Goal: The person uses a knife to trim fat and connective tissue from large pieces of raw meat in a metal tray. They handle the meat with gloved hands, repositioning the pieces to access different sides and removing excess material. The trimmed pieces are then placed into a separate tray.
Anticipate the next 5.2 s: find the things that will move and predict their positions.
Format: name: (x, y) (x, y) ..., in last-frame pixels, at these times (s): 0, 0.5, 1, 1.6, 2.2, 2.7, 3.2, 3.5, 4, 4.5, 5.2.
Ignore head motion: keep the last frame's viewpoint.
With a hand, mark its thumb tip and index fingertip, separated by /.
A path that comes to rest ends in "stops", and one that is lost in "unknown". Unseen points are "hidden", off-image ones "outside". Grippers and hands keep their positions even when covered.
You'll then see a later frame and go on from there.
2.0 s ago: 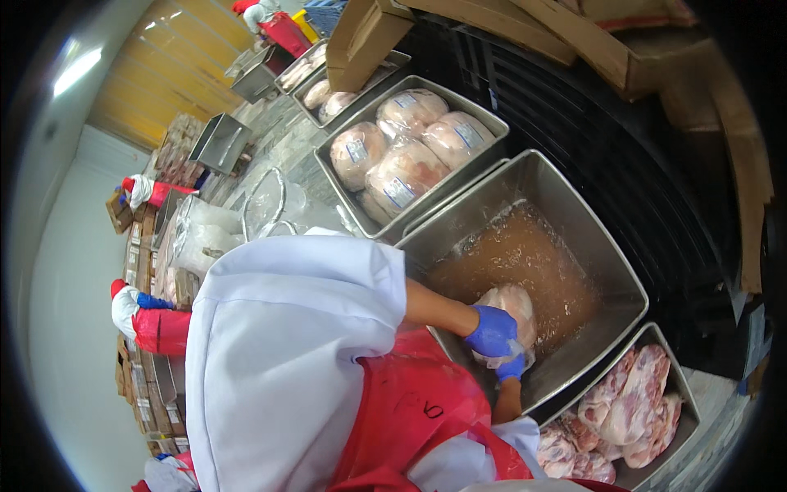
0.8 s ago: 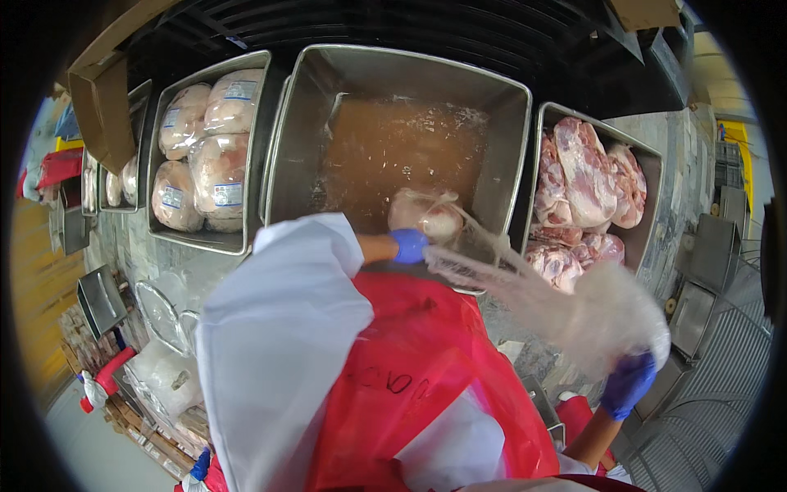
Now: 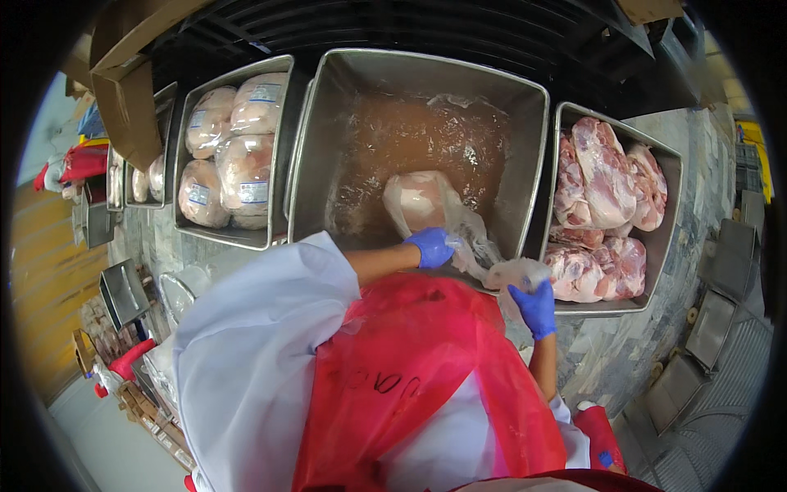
clear plastic bag: (482, 256) (443, 220) (467, 248) (586, 311) (530, 212) (497, 105) (315, 217) (238, 380) hidden hidden hidden
large raw pork leg: (419, 203) (419, 205) (441, 204) (443, 205) (440, 201) (438, 197) stops
left hand: (454, 250)/(453, 252) (423, 267)/(426, 271) (438, 266)/(448, 226) (447, 255)/(436, 260) (644, 342)/(647, 327) (398, 68)/(419, 69) (274, 243)/(286, 216) (211, 426)/(206, 405) (298, 370)/(291, 373) (406, 199)/(396, 204) (392, 179)/(404, 188)
right hand: (509, 285)/(527, 264) (437, 245)/(441, 240) (476, 277)/(473, 266) (652, 376)/(657, 359) (597, 283)/(601, 270) (568, 113)/(558, 84) (341, 178)/(326, 168) (318, 268)/(307, 266) (468, 162)/(461, 171) (493, 197)/(494, 203) (483, 180)/(474, 183)

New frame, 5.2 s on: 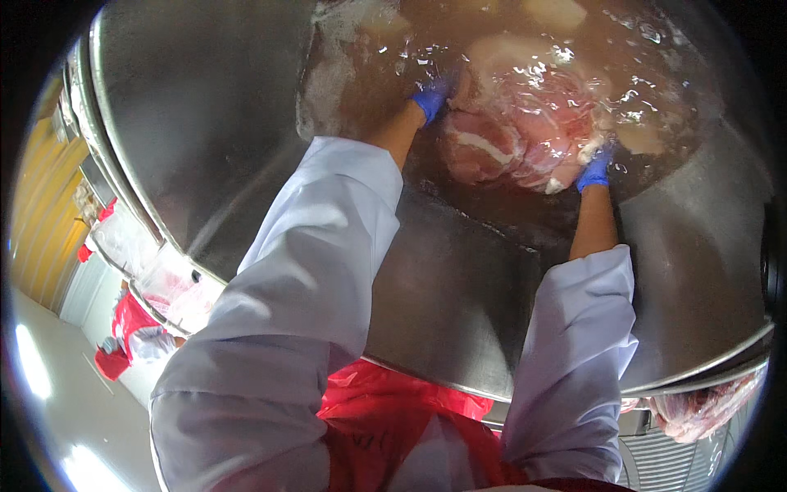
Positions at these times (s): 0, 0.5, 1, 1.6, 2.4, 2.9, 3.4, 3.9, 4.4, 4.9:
large raw pork leg: (523, 117) (530, 114) (512, 383) outside (657, 421) (689, 417) stops
left hand: (449, 57)/(469, 75) (444, 45)/(469, 64) (272, 274)/(345, 188) outside/(614, 456) (614, 456)/(629, 432) (581, 402)/(586, 378) (594, 419)/(598, 403) (625, 421)/(628, 406) (669, 404)/(670, 389) (668, 416)/(668, 405)
right hand: (605, 131)/(587, 122) (623, 112)/(609, 95) (675, 373)/(687, 317) outside/(602, 471) (641, 423)/(649, 414) (577, 434)/(577, 411) (596, 422)/(597, 403) (617, 430)/(619, 416) (603, 387)/(595, 382) (708, 364)/(706, 358)

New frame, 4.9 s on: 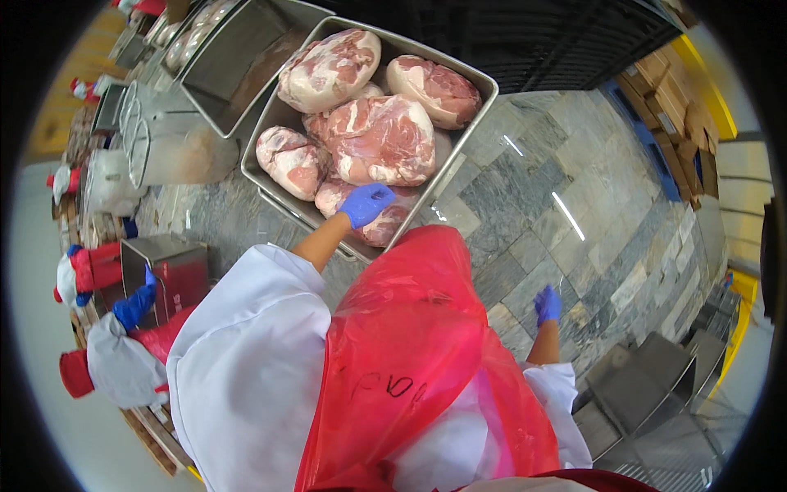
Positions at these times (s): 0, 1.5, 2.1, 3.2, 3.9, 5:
oval raw pork piece: (433, 90) (445, 115) (434, 110) (438, 119) (436, 115) (447, 133)
left hand: (392, 198)/(388, 195) (422, 70)/(425, 73) (412, 82)/(411, 87) (426, 86)/(414, 88) (426, 91)/(415, 94) (426, 93)/(415, 96)
right hand: (544, 284)/(541, 287) (497, 113)/(487, 117) (469, 114)/(483, 115) (456, 124)/(471, 125) (470, 124)/(473, 123) (481, 99)/(494, 105)

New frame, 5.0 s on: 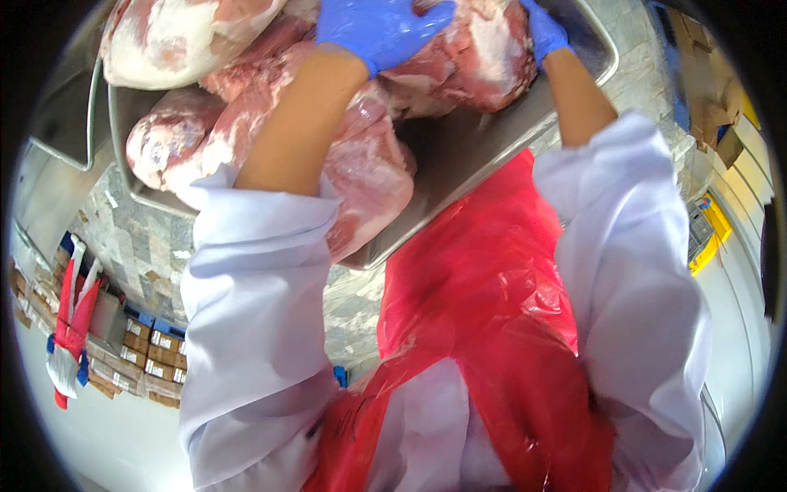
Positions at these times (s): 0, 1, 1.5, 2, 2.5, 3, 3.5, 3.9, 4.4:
large raw pork leg: (350, 170) (350, 170) (350, 170) (350, 170) (350, 170) (350, 170) (305, 162) (304, 170) (304, 170)
oval raw pork piece: (457, 52) (437, 52) (451, 46) (448, 35) (451, 50) (463, 51) (433, 20) stops
left hand: (451, 8)/(416, 5) (391, 70)/(380, 44) (388, 63)/(374, 40) (390, 57)/(379, 37) (400, 53)/(383, 32) (419, 48)/(390, 32) (411, 165)/(390, 149) (427, 271)/(418, 263) (471, 310)/(471, 308)
right hand: outside (568, 36)/(553, 24) (643, 109)/(617, 97) (544, 63)/(578, 44) (523, 100)/(541, 74) (474, 129)/(495, 89) (479, 126)/(482, 70) (441, 147)/(419, 87) (369, 179)/(330, 110)

